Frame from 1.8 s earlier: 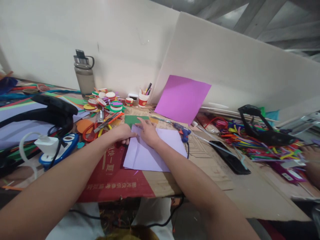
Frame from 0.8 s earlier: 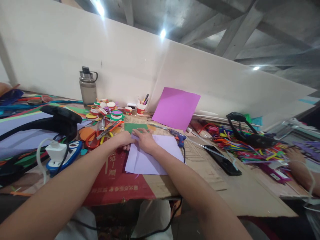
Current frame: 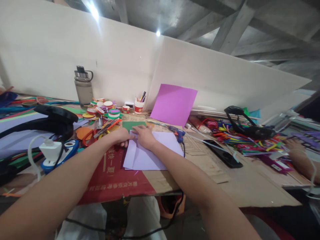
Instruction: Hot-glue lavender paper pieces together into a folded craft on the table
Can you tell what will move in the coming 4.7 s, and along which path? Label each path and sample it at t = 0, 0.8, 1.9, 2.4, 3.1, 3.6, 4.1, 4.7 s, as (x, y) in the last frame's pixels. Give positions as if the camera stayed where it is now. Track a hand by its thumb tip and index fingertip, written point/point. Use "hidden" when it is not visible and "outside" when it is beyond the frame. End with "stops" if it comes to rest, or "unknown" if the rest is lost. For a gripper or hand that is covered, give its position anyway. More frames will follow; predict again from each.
lavender paper sheet: (154, 151) (154, 151) (151, 152) (149, 145) (148, 147) (148, 148) (147, 148) (153, 144)
left hand: (136, 138)/(126, 145) (135, 134)/(137, 135) (135, 131)/(136, 127) (133, 127)/(131, 125) (128, 125)/(128, 129) (132, 129)/(129, 126) (130, 128)/(130, 127) (129, 131)/(131, 132)
right hand: (137, 135)/(132, 129) (145, 131)/(140, 120) (147, 127)/(146, 128) (150, 124)/(148, 124) (142, 129)/(139, 124) (138, 131)/(138, 125) (139, 130)/(139, 122) (130, 165)/(125, 152)

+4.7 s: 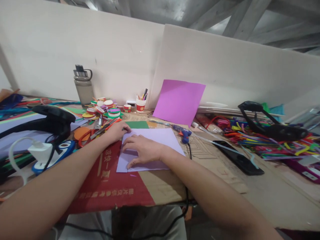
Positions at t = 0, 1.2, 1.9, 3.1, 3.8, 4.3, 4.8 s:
lavender paper strip: (123, 153) (118, 156) (136, 129) (127, 113) (133, 117) (131, 122) (130, 124)
blue hot glue gun: (183, 133) (183, 133) (183, 133) (183, 133) (182, 131) (181, 130) (177, 115)
left hand: (128, 131)/(131, 133) (129, 132)/(130, 134) (124, 136)/(128, 136) (129, 123)/(126, 128) (132, 128)/(126, 132) (129, 133)/(126, 134) (126, 125)/(126, 125)
right hand: (127, 169)/(122, 154) (119, 159)/(121, 158) (144, 121)/(142, 127) (142, 132)/(145, 128) (163, 125)/(163, 120) (181, 135)/(181, 133) (176, 126)/(176, 124)

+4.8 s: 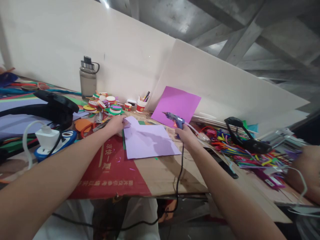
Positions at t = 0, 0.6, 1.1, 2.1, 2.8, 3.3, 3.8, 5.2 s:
lavender paper strip: (131, 122) (134, 118) (131, 128) (130, 124) (132, 121) stops
blue hot glue gun: (176, 120) (152, 124) (145, 127) (140, 127) (141, 128) (141, 128) (139, 128) (141, 128)
right hand: (173, 130)/(174, 127) (148, 131)/(150, 128) (143, 134)/(144, 127) (138, 134)/(140, 125) (140, 135)/(141, 125) (140, 135)/(141, 126) (138, 135)/(138, 126) (141, 135)/(141, 126)

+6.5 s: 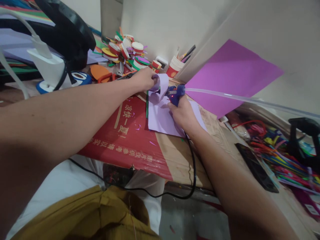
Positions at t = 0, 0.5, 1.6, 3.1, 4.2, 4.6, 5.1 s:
lavender paper strip: (163, 84) (164, 84) (162, 91) (148, 103) (148, 105) stops
blue hot glue gun: (175, 93) (176, 94) hidden (192, 94) stops
left hand: (156, 83)/(155, 87) (156, 83)/(155, 87) (155, 86)/(157, 89) (149, 87)/(153, 86) stops

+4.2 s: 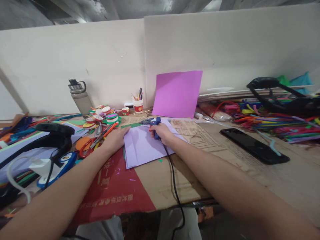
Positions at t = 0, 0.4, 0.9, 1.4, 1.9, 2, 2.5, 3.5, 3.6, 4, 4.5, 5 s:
left hand: (126, 135)/(130, 128) (124, 136)/(131, 132) (125, 135)/(131, 131) (123, 135)/(129, 130) (122, 136)/(128, 133) (123, 136)/(129, 134) stops

